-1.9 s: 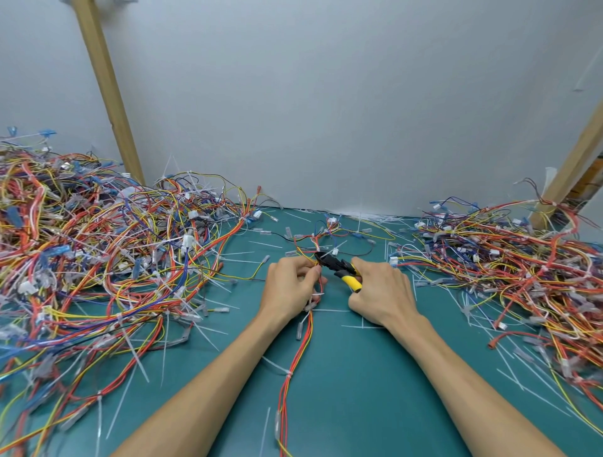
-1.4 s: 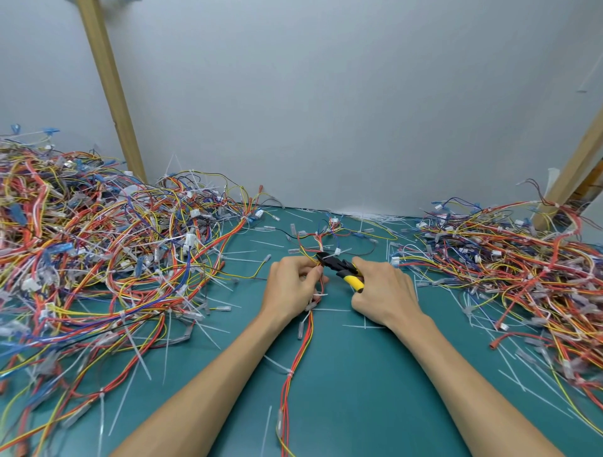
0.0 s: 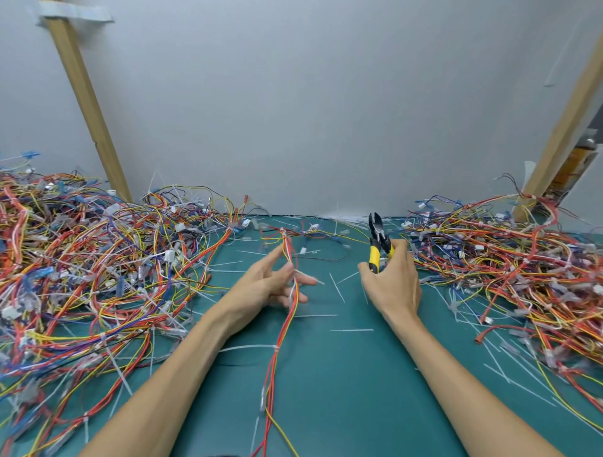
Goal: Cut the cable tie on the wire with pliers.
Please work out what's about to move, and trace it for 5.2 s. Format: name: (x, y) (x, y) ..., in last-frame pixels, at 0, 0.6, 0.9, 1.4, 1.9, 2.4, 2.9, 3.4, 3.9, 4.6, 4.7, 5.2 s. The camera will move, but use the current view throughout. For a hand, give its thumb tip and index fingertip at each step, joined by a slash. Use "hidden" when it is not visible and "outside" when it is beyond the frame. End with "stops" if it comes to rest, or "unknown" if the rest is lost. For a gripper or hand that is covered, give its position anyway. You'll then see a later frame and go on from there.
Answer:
yellow and black cutting pliers: (380, 246) (365, 246) (375, 243) (379, 250) (380, 258) (373, 253) (356, 249) (316, 271) (319, 271) stops
red and yellow wire harness with cable ties: (294, 290) (283, 288) (276, 284) (258, 278) (264, 287) (269, 282) (272, 287) (273, 285) (281, 284) stops
left hand: (296, 265)/(299, 243) (293, 267)/(309, 261) (284, 279)/(294, 258) (269, 250)/(273, 251) (282, 258)/(291, 252) (283, 257)/(298, 253) (290, 266)/(301, 254) (282, 260)/(294, 254) (292, 264)/(306, 264) stops
right hand: (365, 265)/(385, 250) (352, 254)/(359, 236) (361, 245)/(366, 235) (389, 235)/(366, 233) (388, 244)/(360, 240) (376, 242)/(356, 260) (341, 273)/(340, 256) (317, 305)/(331, 278) (316, 304)/(332, 277) (323, 304)/(334, 282) (321, 303)/(334, 282) (325, 305)/(336, 285)

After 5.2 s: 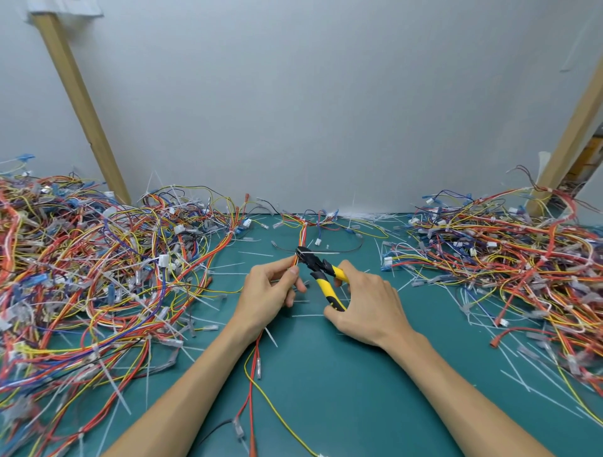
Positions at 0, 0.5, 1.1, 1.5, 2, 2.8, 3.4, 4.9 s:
right hand: (330, 308)/(341, 287) (331, 307)/(341, 287) (315, 285)/(329, 249) (314, 284)/(336, 282) (324, 278)/(329, 257) (324, 284)/(337, 270) (329, 273)/(338, 277) (323, 280)/(335, 266)

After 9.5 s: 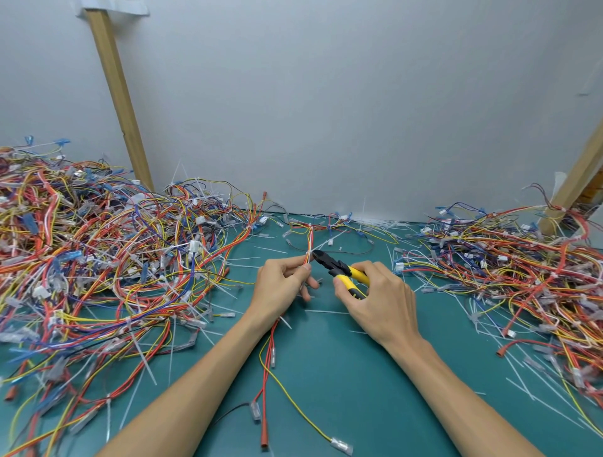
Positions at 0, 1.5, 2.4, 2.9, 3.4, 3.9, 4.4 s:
yellow and black cutting pliers: (343, 272) (341, 274) (341, 275) (340, 272) (342, 272) (345, 272) (361, 260)
left hand: (307, 265)/(319, 261) (305, 266)/(318, 264) (302, 268)/(317, 265) (302, 266)/(317, 264) (311, 271)/(323, 273) (312, 271)/(327, 270) (311, 270)/(322, 262)
right hand: (338, 280)/(349, 274) (337, 280)/(346, 277) (335, 281)/(348, 280) (334, 281)/(347, 270) (336, 279)/(348, 269) (339, 278)/(352, 279) (355, 260)/(363, 279)

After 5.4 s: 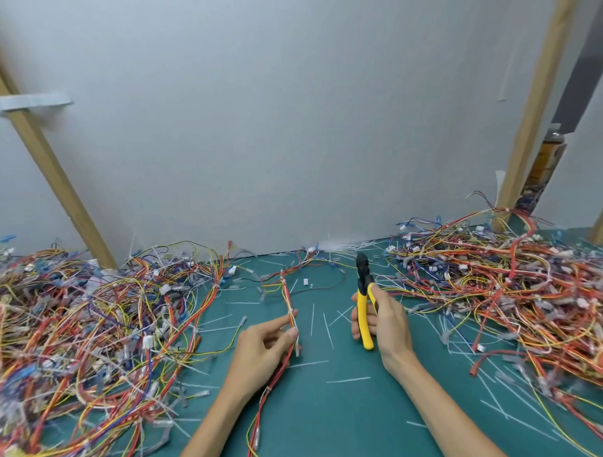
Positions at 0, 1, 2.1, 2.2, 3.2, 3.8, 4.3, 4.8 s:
yellow and black cutting pliers: (366, 294) (371, 294) (397, 297) (400, 295) (385, 298) (352, 322) (338, 343) (339, 345)
red and yellow wire harness with cable ties: (292, 335) (291, 318) (294, 333) (304, 332) (293, 323) (292, 326) (304, 330) (308, 328)
left hand: (295, 328)/(299, 309) (291, 294)/(289, 300) (318, 366)/(300, 350) (317, 361)/(311, 345) (292, 335)/(307, 333) (300, 336)/(304, 344) (312, 348)/(309, 358) (315, 351)/(310, 360)
right hand: (371, 285)/(350, 301) (356, 318)/(359, 313) (382, 289)/(380, 301) (383, 288)/(374, 298) (372, 302)/(359, 299) (353, 343)/(348, 317) (339, 357)/(338, 335) (339, 360)/(342, 338)

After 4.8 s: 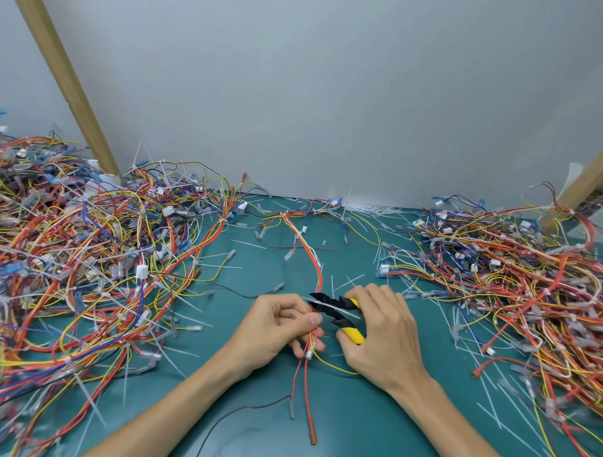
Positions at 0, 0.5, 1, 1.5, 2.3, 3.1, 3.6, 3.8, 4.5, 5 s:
right hand: (343, 331)/(350, 309) (345, 335)/(354, 316) (347, 338)/(358, 327) (347, 336)/(356, 326) (349, 338)/(359, 320) (346, 334)/(355, 319) (350, 335)/(361, 322) (351, 335)/(362, 324) (352, 335)/(358, 328) (351, 335)/(357, 328)

